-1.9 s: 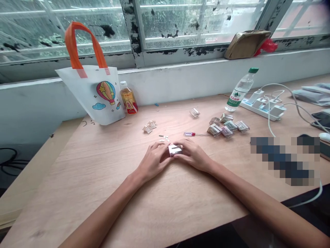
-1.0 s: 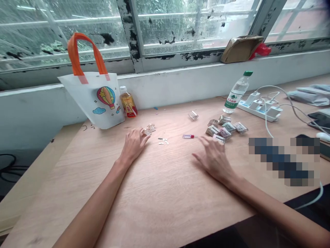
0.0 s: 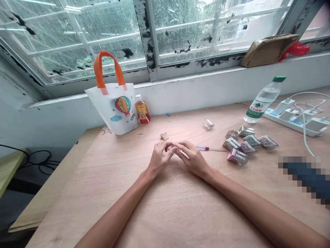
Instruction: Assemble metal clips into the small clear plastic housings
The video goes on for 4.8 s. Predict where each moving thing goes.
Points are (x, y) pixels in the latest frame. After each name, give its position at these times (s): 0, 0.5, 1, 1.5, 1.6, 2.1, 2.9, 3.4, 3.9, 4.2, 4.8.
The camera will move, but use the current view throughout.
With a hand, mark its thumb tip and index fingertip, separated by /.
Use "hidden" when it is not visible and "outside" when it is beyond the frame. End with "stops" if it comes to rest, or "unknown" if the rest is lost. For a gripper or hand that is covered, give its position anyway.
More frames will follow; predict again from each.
beige plastic sharpener housing: (169, 148) (175, 144) (179, 151) (184, 155) (183, 154) (156, 138) (152, 142) stops
small clear plastic blade holder: hidden hidden hidden (186, 159) (187, 157) (184, 159) (180, 162) (181, 161) (181, 161) (180, 160) (171, 140)
left hand: (176, 148)/(175, 145) (175, 148)/(177, 136) (177, 152)/(182, 145) (180, 155)/(187, 155) (179, 154)/(187, 152) (155, 142)/(156, 135) (172, 154)/(176, 150) (170, 154)/(176, 148) (173, 153)/(178, 146) (183, 167)/(183, 157) (172, 145)/(170, 140)
right hand: (177, 152)/(171, 143) (177, 150)/(174, 143) (177, 156)/(174, 153) (183, 150)/(179, 147) (185, 148)/(180, 146) (181, 168)/(174, 164) (183, 167)/(175, 157) (205, 186)/(194, 173) unknown

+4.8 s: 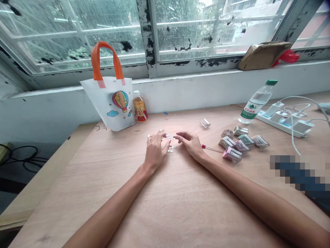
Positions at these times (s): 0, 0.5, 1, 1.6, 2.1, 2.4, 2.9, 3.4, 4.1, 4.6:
small clear plastic blade holder: (169, 138) (169, 135) (171, 138) (175, 141) (176, 142) (175, 142) (164, 133) (165, 133) (170, 136) (188, 155)
small metal blade: (175, 137) (178, 135) (181, 140) (176, 140) (176, 142) (175, 141) (164, 133) (166, 133) (170, 135) (189, 154)
left hand: (170, 142)/(168, 138) (170, 139)/(167, 133) (172, 142)/(172, 134) (178, 147)/(177, 140) (178, 147)/(179, 140) (177, 146)/(180, 139) (167, 137)/(165, 131) (169, 137)/(168, 131) (172, 140)/(172, 134) (188, 160)/(189, 152)
right hand: (176, 138)/(176, 135) (179, 135)/(179, 136) (181, 139)/(180, 137) (178, 141)/(178, 141) (178, 142)/(179, 139) (177, 142)/(178, 141) (175, 148)/(171, 147) (177, 147)/(175, 149) (182, 146)/(177, 145) (198, 141)/(195, 137)

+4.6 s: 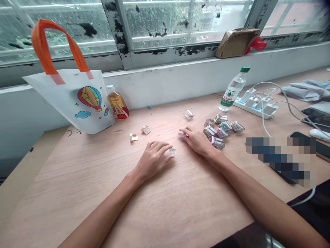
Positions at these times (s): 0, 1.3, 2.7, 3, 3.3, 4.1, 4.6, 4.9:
small red and purple screwdriver: (189, 137) (180, 144) (187, 143) (186, 144) (185, 145) hidden hidden hidden
small clear plastic blade holder: (172, 151) (175, 157) (170, 153) (170, 153) (170, 153) (170, 153) (171, 149) (171, 149)
small metal blade: (173, 149) (174, 156) (170, 151) stops
left hand: (172, 156)/(173, 148) (175, 161)/(173, 159) (163, 148)/(164, 147) (164, 149)/(164, 148) (162, 146)/(164, 147) (166, 146)/(169, 145) (172, 153)/(171, 146) (172, 154)/(172, 146)
right hand: (181, 135)/(179, 132) (183, 137)/(183, 129) (180, 140)/(176, 130) (179, 140)/(175, 132) (177, 143)/(172, 138) (172, 146)/(174, 149) (175, 151)/(177, 152) (174, 151)/(177, 152)

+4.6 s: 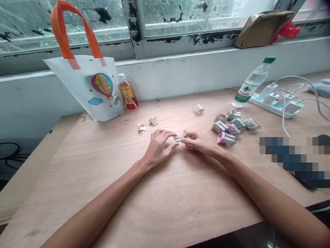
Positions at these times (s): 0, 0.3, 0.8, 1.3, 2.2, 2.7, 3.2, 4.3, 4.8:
small red and purple screwdriver: hidden hidden hidden hidden hidden hidden hidden (192, 128) (188, 133)
small clear plastic blade holder: (177, 140) (178, 140) (177, 137) (177, 138) (173, 134) (174, 136) (174, 136) (178, 143) (178, 143)
small metal blade: (177, 141) (178, 141) (177, 140) (177, 139) (174, 135) (174, 138) (174, 137) hidden hidden
small metal blade: (177, 138) (178, 138) (177, 136) (176, 136) (172, 133) (173, 135) (173, 135) (178, 141) (178, 141)
left hand: (178, 144)/(178, 138) (178, 145)/(179, 137) (178, 143)/(178, 135) (178, 142)/(177, 134) (175, 140)/(171, 132) (177, 141)/(173, 135) (177, 141)/(173, 136) (180, 147)/(178, 142) (179, 146)/(178, 142)
right hand: (182, 142)/(184, 144) (181, 141)/(184, 144) (181, 134)/(180, 136) (181, 132)/(178, 131) (178, 139)/(176, 141) (179, 138)/(176, 139) (178, 138)/(177, 139) (186, 130)/(185, 126) (190, 127)/(193, 122)

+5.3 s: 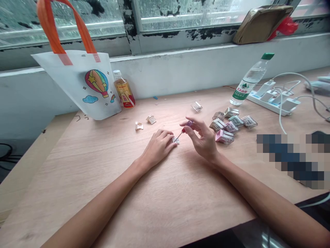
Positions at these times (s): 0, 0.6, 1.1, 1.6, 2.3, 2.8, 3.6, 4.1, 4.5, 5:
small red and purple screwdriver: (182, 132) (183, 133) (184, 132) (184, 131) (185, 131) (185, 133) (180, 133) (192, 125) (189, 137) (192, 141)
small clear plastic blade holder: (176, 141) (176, 141) (176, 142) (176, 142) (176, 142) (176, 142) (176, 143) (176, 142) (173, 134) (174, 137)
left hand: (177, 145)/(176, 141) (178, 145)/(177, 141) (176, 145)/(177, 142) (176, 144)/(176, 143) (175, 144)/(176, 143) (176, 145)/(176, 143) (175, 144)/(176, 143) (175, 144)/(175, 143) (171, 139)/(171, 134) (150, 132)/(142, 116)
right hand: (187, 129)/(186, 117) (187, 129)/(186, 117) (188, 128)/(185, 116) (189, 127)/(186, 115) (188, 128)/(186, 117) (191, 130)/(186, 120) (185, 130)/(184, 118) (187, 127)/(185, 118) (177, 139)/(171, 129) (177, 141)/(171, 135)

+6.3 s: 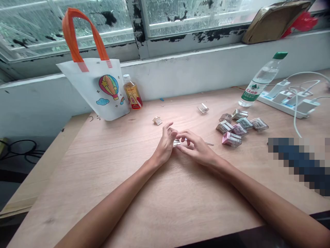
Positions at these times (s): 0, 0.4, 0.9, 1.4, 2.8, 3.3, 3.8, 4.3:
clear plastic sharpener cover: (203, 109) (203, 109) (203, 109) (203, 109) (182, 136) (175, 138) (191, 130) hidden
beige plastic sharpener housing: (174, 141) (174, 140) (178, 139) (178, 137) (170, 134) (171, 138) (186, 130) hidden
small clear plastic blade holder: (177, 143) (179, 142) (180, 139) (180, 137) (172, 135) (174, 137) (189, 128) hidden
left hand: (175, 131)/(174, 123) (181, 136)/(176, 122) (177, 131)/(180, 130) (182, 133)/(182, 141) (168, 126)/(176, 132) (167, 125)/(184, 137) (166, 129)/(171, 123) (158, 122)/(157, 122)
right hand: (178, 147)/(173, 140) (178, 147)/(174, 142) (180, 142)/(177, 135) (178, 141)/(176, 133) (177, 142)/(180, 132) (170, 144)/(170, 133) (188, 134)/(187, 125) (195, 127)/(199, 117)

